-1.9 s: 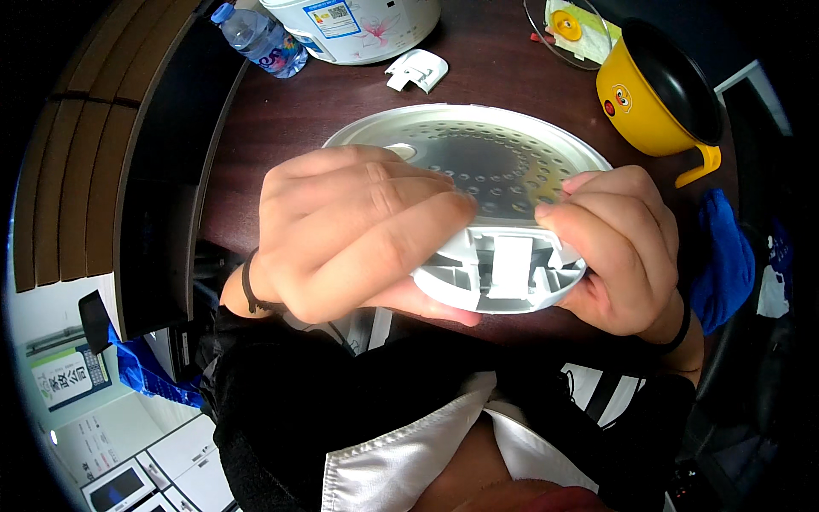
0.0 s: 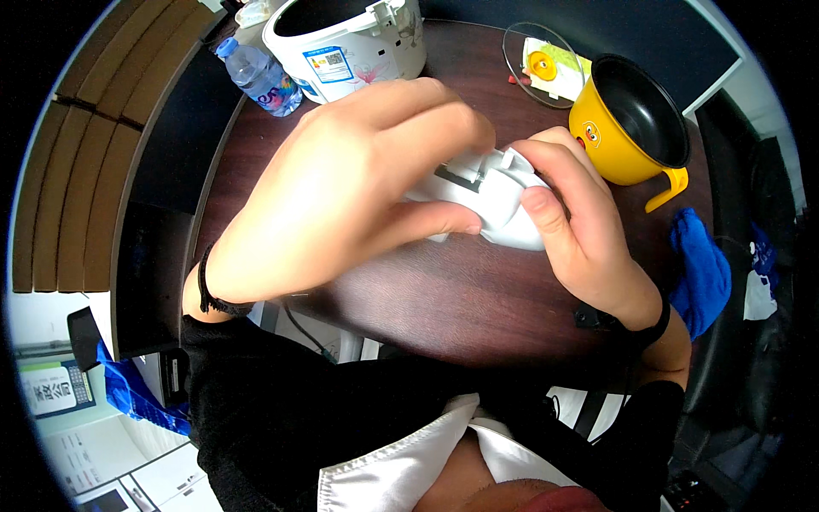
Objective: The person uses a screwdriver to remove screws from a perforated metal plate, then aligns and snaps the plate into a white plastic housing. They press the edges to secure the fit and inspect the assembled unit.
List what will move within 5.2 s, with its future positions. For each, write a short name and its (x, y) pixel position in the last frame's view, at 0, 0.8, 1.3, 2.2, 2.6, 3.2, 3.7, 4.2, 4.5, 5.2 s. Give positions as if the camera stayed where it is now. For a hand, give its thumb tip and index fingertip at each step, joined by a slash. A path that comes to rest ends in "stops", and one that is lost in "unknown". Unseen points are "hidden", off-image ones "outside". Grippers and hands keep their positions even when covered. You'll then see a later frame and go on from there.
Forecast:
white rice cooker lid with perforated metal plate: (484, 198) (478, 206) (454, 210) (449, 217) (460, 222) (462, 201) (461, 230) (439, 242) (458, 222) (509, 168)
left hand: (450, 233)/(464, 152) (450, 244)/(453, 154) (453, 257)/(413, 176) (450, 282)/(407, 215) (444, 290)/(420, 217) (435, 280)/(440, 224) (436, 289)/(428, 233) (401, 286)/(382, 239) (428, 269)/(406, 192) (505, 179)/(484, 110)
right hand: (515, 193)/(507, 154) (479, 245)/(490, 167) (481, 250)/(486, 179) (477, 276)/(473, 217) (484, 283)/(483, 229) (513, 290)/(502, 255) (521, 280)/(520, 246) (509, 281)/(525, 204) (520, 255)/(526, 195) (538, 182)/(555, 120)

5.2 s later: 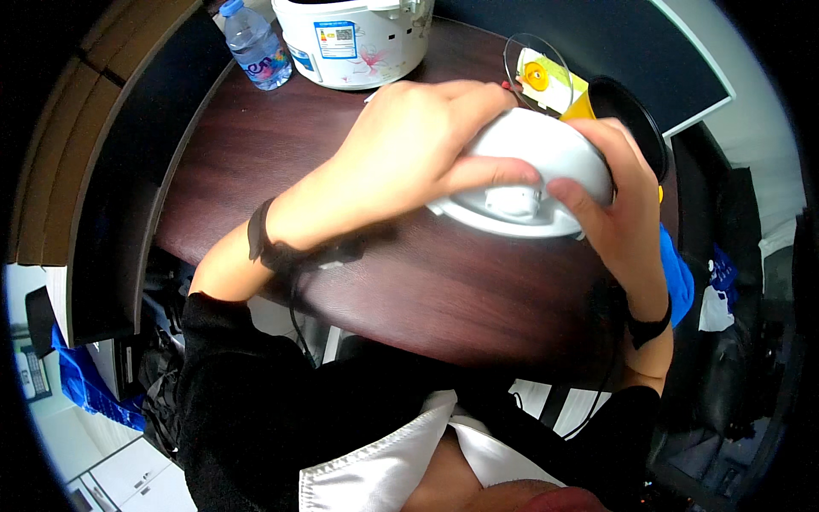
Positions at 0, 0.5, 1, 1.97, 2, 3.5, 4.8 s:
white rice cooker lid with perforated metal plate: (518, 166) (523, 162) (530, 154) (523, 137) (522, 137) (526, 138) (528, 141)
left hand: (513, 176)/(502, 109) (533, 156)/(516, 97) (530, 191)/(527, 91) (522, 157)/(500, 69) (520, 157)/(500, 70) (528, 164)/(513, 80) (528, 59)/(505, 73)
right hand: (545, 183)/(567, 129) (560, 163)/(575, 122) (562, 156)/(578, 116) (537, 118)/(559, 93) (537, 117)/(558, 94) (536, 163)/(574, 87) (522, 150)/(582, 95)

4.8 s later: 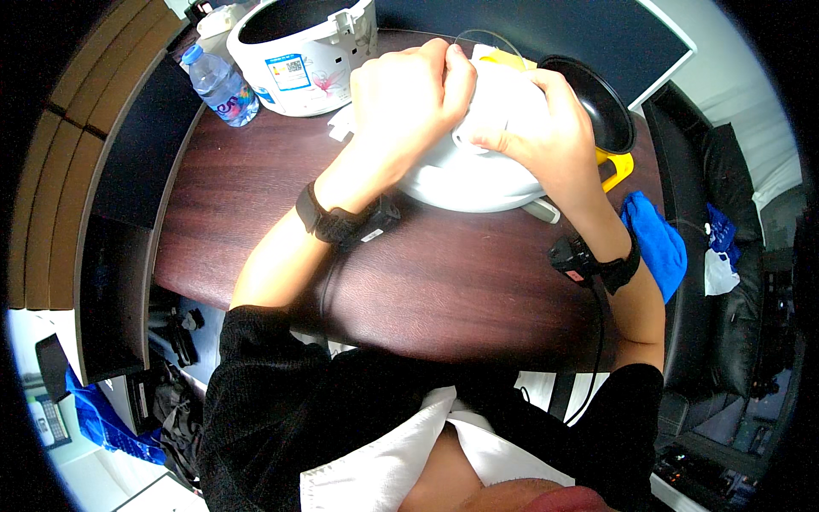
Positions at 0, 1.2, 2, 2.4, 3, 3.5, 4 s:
white rice cooker lid with perforated metal plate: (473, 133) (450, 133) (443, 149) (439, 141) (417, 122) (433, 135) (456, 133)
left hand: (457, 55)/(441, 73) (411, 63)/(390, 90) (434, 74)/(414, 90) (422, 50)/(400, 81) (356, 104)/(317, 68) (438, 158)/(407, 118) (439, 139)/(419, 100)
right hand: (468, 143)/(520, 76) (460, 174)/(509, 124) (434, 173)/(475, 119) (431, 158)/(468, 103) (418, 170)/(470, 125) (484, 98)/(480, 109) (510, 87)/(482, 106)

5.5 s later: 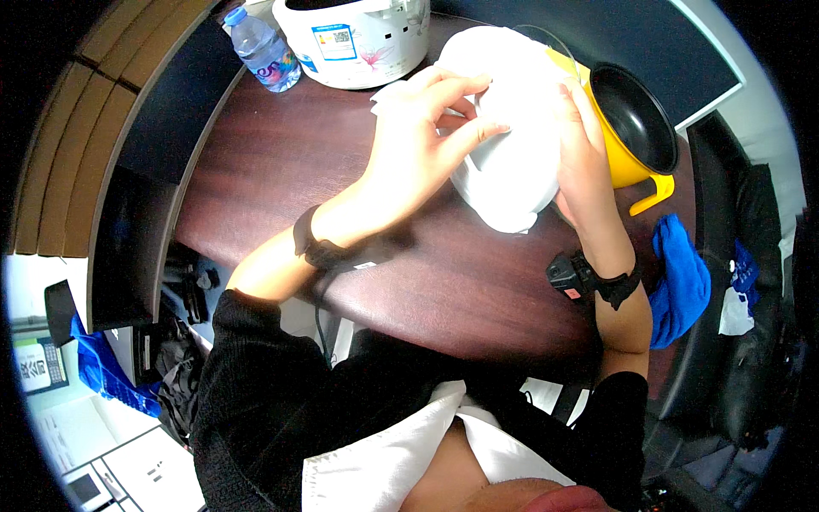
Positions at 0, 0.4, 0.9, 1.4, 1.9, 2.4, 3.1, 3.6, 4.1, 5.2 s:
white rice cooker lid with perforated metal plate: (508, 128) (508, 127) (504, 128) (502, 128) (497, 129) (496, 129) (469, 145) (479, 135) (497, 136) (512, 137)
left hand: (495, 129)/(491, 87) (490, 132)/(496, 85) (492, 125)/(480, 88) (486, 124)/(476, 99) (492, 109)/(461, 134) (485, 131)/(457, 107) (482, 148)/(459, 95) (485, 117)/(465, 86) (494, 112)/(484, 85) (508, 54)/(482, 71)
right hand: (557, 86)/(530, 84) (557, 91)/(529, 85) (555, 90)/(530, 79) (554, 92)/(535, 85) (547, 93)/(530, 98) (545, 102)/(534, 107) (526, 122)/(485, 142) (485, 110)/(501, 75) (502, 108)/(523, 83) (522, 104)/(534, 76)

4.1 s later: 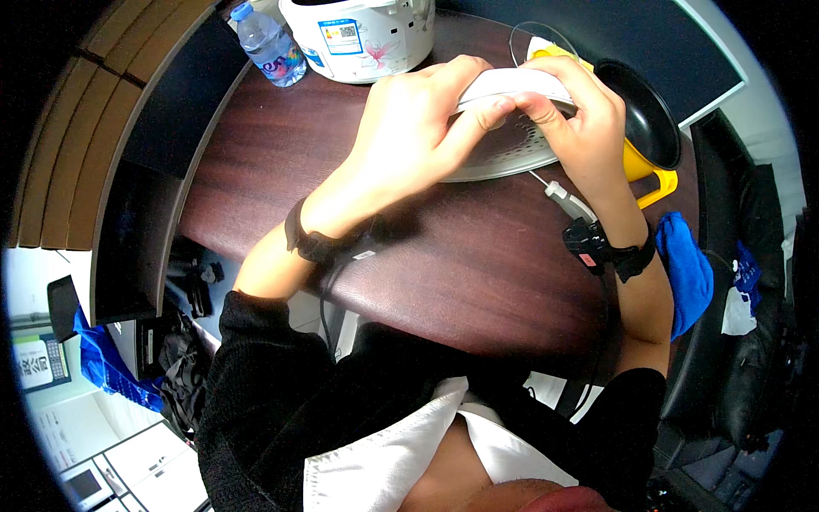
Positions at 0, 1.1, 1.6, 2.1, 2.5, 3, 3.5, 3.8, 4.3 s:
white rice cooker lid with perforated metal plate: (502, 128) (517, 129) (505, 112) (481, 115) (473, 115) (463, 107) (450, 110) (463, 107) (440, 88)
left hand: (499, 104)/(489, 78) (513, 47)/(487, 65) (448, 14)/(444, 45) (451, 16)/(424, 55) (421, 19)/(428, 48) (397, 15)/(399, 43) (401, 10)/(406, 32) (363, 12)/(385, 28) (336, 20)/(354, 24)
right hand: (507, 100)/(528, 76) (527, 96)/(538, 69) (599, 73)/(566, 79) (533, 72)/(529, 84) (481, 99)/(503, 90) (497, 80)/(514, 71) (483, 107)/(514, 107) (488, 87)/(491, 79) (521, 66)/(509, 71)

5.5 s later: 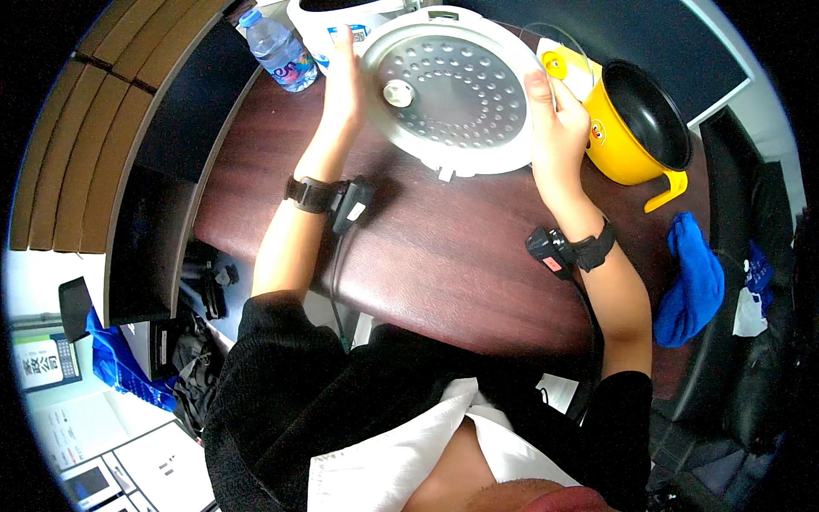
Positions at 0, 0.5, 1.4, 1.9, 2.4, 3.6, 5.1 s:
white rice cooker lid with perforated metal plate: (450, 93) (488, 157) (514, 167) (537, 169) (539, 182) (553, 165) (569, 192)
left hand: (336, 29)/(367, 28) (435, 131)/(453, 98) (517, 196)/(530, 126) (566, 190)/(561, 132) (559, 160)/(549, 125) (547, 200)/(565, 126) (561, 231)/(575, 150)
right hand: (525, 73)/(522, 94) (580, 123)/(557, 120) (528, 85)/(549, 115) (588, 121)/(573, 102) (587, 141)/(567, 116) (575, 101)/(579, 109) (630, 133)/(625, 134)

